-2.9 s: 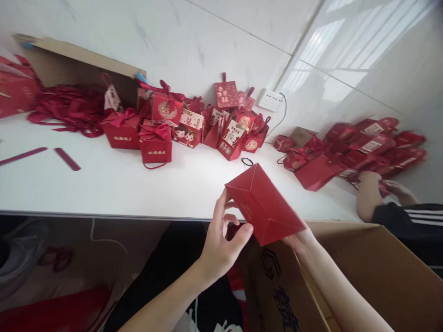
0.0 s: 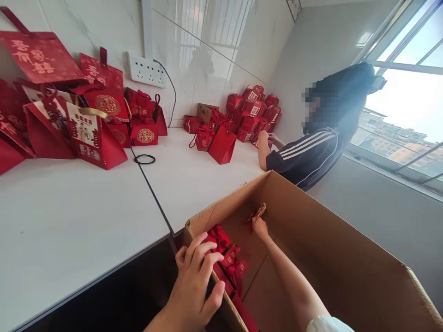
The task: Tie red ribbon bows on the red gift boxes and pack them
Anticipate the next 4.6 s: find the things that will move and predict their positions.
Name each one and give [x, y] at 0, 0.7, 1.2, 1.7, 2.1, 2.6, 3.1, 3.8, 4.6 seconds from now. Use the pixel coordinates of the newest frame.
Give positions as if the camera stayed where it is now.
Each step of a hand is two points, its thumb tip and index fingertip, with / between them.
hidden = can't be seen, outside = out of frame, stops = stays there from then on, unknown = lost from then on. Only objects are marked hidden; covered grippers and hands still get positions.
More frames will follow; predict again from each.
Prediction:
red gift pouch with clear window: [222, 146] [222, 146] [166, 179] outside outside outside outside outside outside

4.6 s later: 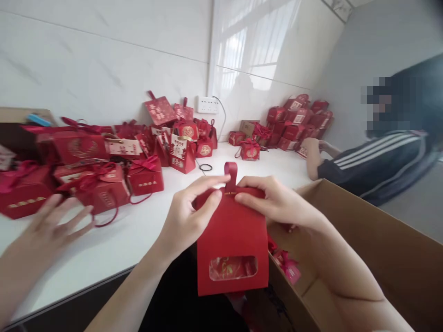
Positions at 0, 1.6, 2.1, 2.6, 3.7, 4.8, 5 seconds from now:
red petal-top gift box with bow: [250, 150] [250, 150] [246, 149] [220, 172] [179, 220] stops
left hand: [219, 189]/[226, 174] [257, 223]/[259, 232] unknown
right hand: [236, 193]/[234, 197] [285, 213]/[297, 224] [240, 145]/[246, 144] [226, 179]/[233, 154] [191, 204]/[201, 211] [195, 210]/[197, 196] [191, 237]/[188, 190]

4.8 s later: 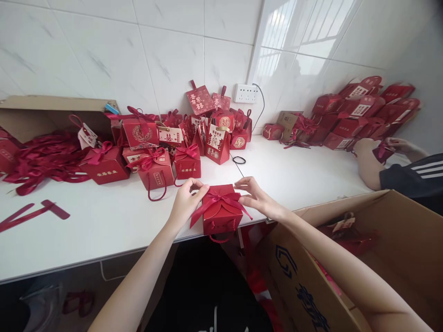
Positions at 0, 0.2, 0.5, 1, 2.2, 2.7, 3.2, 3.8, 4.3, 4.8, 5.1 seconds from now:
red petal-top gift box with bow: [221, 208] [221, 210] [224, 210] [250, 215] [419, 259] [361, 326] hidden hidden hidden hidden hidden
red gift box with round gold emblem and bow: [188, 162] [188, 162] [188, 162] [188, 162] [188, 162] [188, 162] [188, 162] [198, 170] [209, 187] [212, 200] [211, 201]
left hand: [208, 185]/[203, 189] [201, 182]/[199, 189] [212, 196]/[206, 202] [232, 207]/[232, 208] [303, 258]/[324, 256] [306, 263]/[325, 260] [264, 226]/[275, 208] [194, 167]/[190, 156] [205, 178]/[201, 168] [198, 179]/[192, 191] [197, 182]/[187, 196]
right hand: [236, 200]/[236, 187] [231, 225]/[229, 180] [232, 232]/[234, 183] [254, 240]/[274, 197] outside/[429, 261] outside/[363, 319] unknown

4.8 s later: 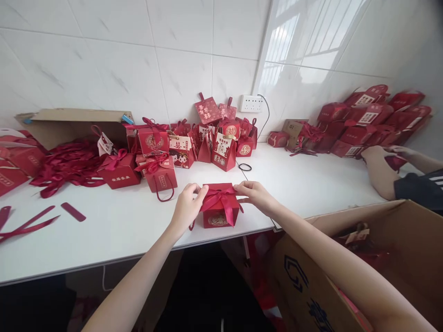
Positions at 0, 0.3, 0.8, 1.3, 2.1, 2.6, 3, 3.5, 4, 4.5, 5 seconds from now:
left hand: [207, 185]/[201, 197] [206, 187]/[196, 201] [221, 191]/[220, 192] [222, 194]/[221, 197] [222, 193]/[222, 196] [209, 183]/[205, 185] [207, 192]/[198, 206] [204, 198]/[198, 209] [207, 195]/[201, 206] [212, 189]/[216, 187] [225, 195]/[223, 199]
right hand: [232, 185]/[237, 192] [230, 197]/[232, 189] [213, 214]/[210, 215] [214, 214]/[211, 216] [230, 210]/[238, 229] [224, 183]/[228, 187] [227, 187]/[234, 192] [232, 189]/[238, 194] [209, 219]/[213, 200] [225, 213]/[214, 210] [222, 218]/[218, 224]

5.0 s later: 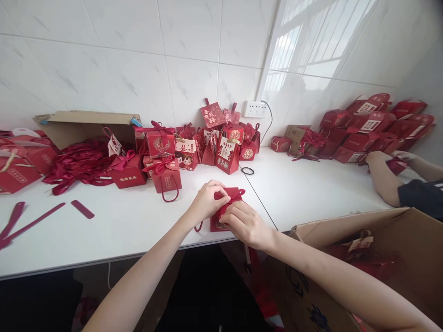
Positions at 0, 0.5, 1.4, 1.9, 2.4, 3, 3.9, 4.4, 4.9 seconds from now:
left hand: [229, 197]/[228, 201] [230, 199]/[232, 202] [225, 190]/[225, 190] [215, 188]/[212, 194] [211, 189]/[210, 190] [213, 187]/[214, 187] [230, 194]/[230, 198] stops
right hand: [227, 219]/[223, 225] [247, 200]/[250, 205] [248, 185]/[253, 202] [238, 193]/[244, 202] [242, 193]/[247, 201] [221, 218]/[218, 220] [225, 215]/[219, 215] [222, 219]/[214, 221] [245, 202]/[255, 220]

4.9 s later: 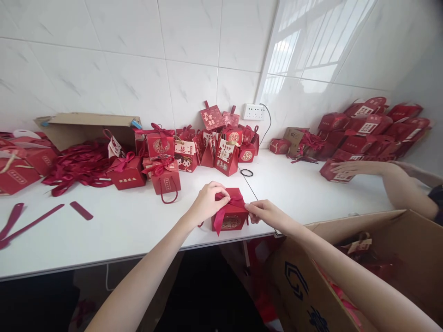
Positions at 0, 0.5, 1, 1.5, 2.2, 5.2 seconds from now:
red gift box with round gold emblem and bow: [229, 209] [227, 210] [226, 210] [233, 203] [379, 241] hidden
red double-happiness gift box with bow: [165, 177] [165, 177] [165, 177] [165, 177] [165, 177] [209, 205]
left hand: [229, 197]/[229, 200] [214, 184]/[209, 193] [214, 190]/[208, 202] [223, 197]/[221, 200] [320, 255]/[329, 249] [189, 198]/[189, 197]
right hand: [243, 204]/[253, 222] [234, 187]/[246, 199] [238, 192]/[239, 190] [236, 220]/[245, 178] [410, 248]/[394, 234] unknown

